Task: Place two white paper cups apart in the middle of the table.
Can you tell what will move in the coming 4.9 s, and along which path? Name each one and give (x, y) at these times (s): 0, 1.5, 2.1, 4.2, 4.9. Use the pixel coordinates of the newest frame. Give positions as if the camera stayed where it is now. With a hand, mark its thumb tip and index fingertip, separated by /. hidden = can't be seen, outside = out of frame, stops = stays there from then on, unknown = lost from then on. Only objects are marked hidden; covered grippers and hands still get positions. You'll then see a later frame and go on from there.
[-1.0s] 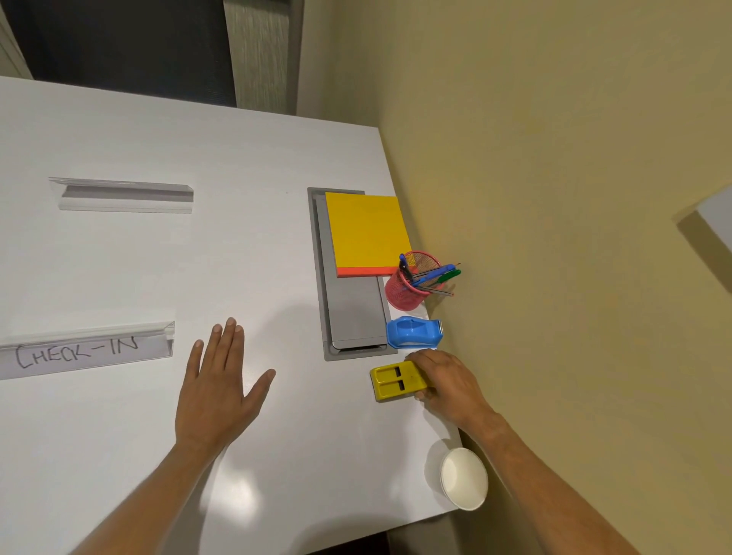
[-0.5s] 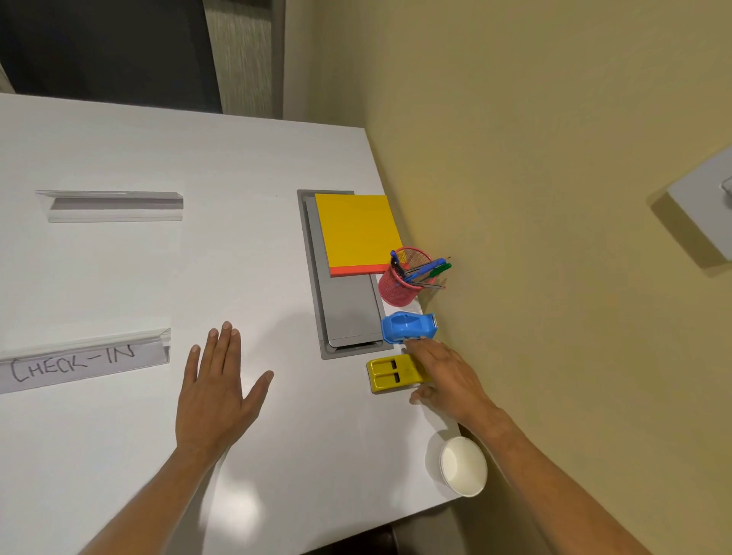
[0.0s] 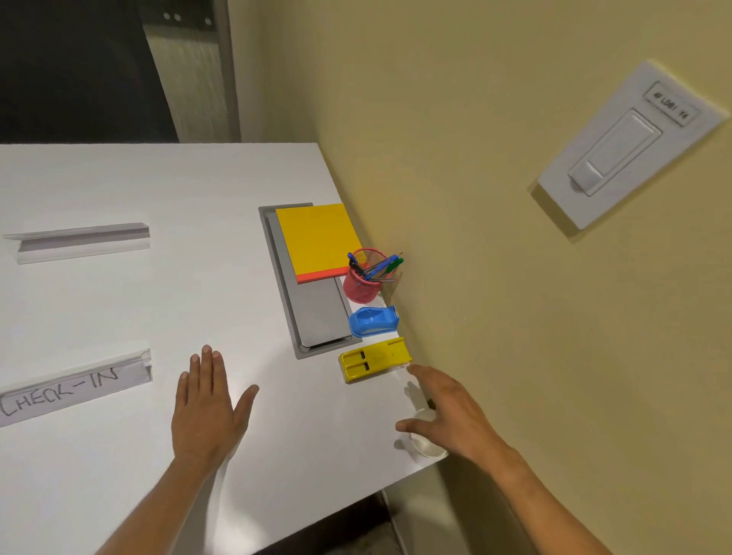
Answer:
white paper cup: (426, 437) (312, 434) outside outside outside
left hand: (250, 389)/(212, 359) (231, 516)/(171, 436) outside outside outside
right hand: (396, 424)/(408, 363) (272, 476)/(307, 394) outside outside outside

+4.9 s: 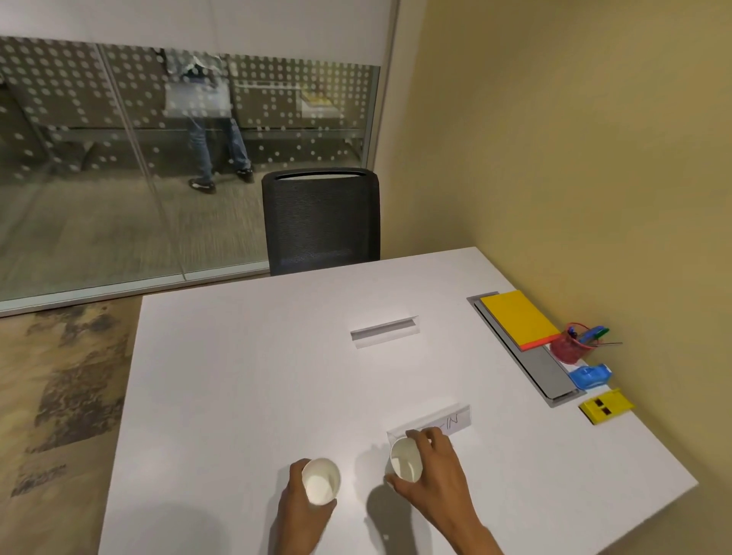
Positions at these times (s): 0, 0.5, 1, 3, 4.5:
white paper cup: (406, 460) (405, 466) (400, 466) hidden (440, 319)
white paper cup: (320, 482) (328, 471) (329, 459) (322, 472) (322, 472)
left hand: (336, 506)/(313, 469) (342, 493)/(321, 457) (343, 479)/(321, 446) unknown

